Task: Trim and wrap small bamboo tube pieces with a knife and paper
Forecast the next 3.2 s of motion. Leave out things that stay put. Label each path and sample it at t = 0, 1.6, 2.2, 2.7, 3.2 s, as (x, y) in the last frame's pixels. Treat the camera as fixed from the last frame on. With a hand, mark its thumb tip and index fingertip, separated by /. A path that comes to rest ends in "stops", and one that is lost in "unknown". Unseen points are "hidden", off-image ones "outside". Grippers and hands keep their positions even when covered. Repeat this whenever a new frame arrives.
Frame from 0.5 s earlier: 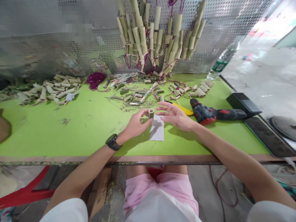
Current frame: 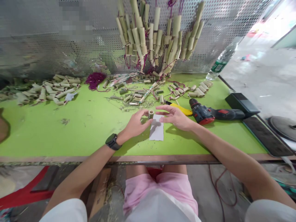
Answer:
clear water bottle with green label: (222, 61) (222, 61) (224, 62) (217, 59) (161, 139)
left hand: (152, 119)/(152, 113) (145, 113)/(148, 116) (142, 112)/(148, 110) (150, 110)/(146, 99) (170, 151)/(157, 139)
right hand: (159, 120)/(157, 110) (250, 32)/(251, 32) (232, 42)/(233, 44) outside/(239, 11) (147, 64)/(201, 89)

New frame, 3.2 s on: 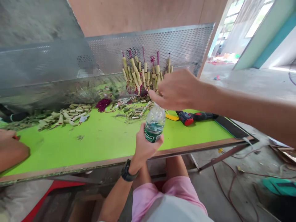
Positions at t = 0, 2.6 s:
clear water bottle with green label: (155, 125) (162, 163)
left hand: (162, 135)/(154, 129) (166, 128)/(153, 118)
right hand: (146, 92)/(165, 98) (179, 128)/(178, 137)

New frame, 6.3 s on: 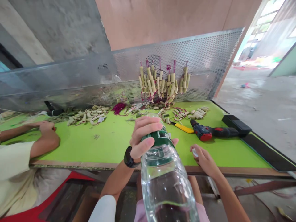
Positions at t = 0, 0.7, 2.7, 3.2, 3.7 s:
clear water bottle with green label: hidden hidden (164, 203) (166, 184) hidden
white bottle cap: (195, 152) (195, 153) (181, 190) hidden hidden
right hand: (194, 144)/(190, 153) (194, 144)/(191, 153) (186, 200)/(174, 188) (177, 169)/(185, 179) (183, 168)/(193, 179)

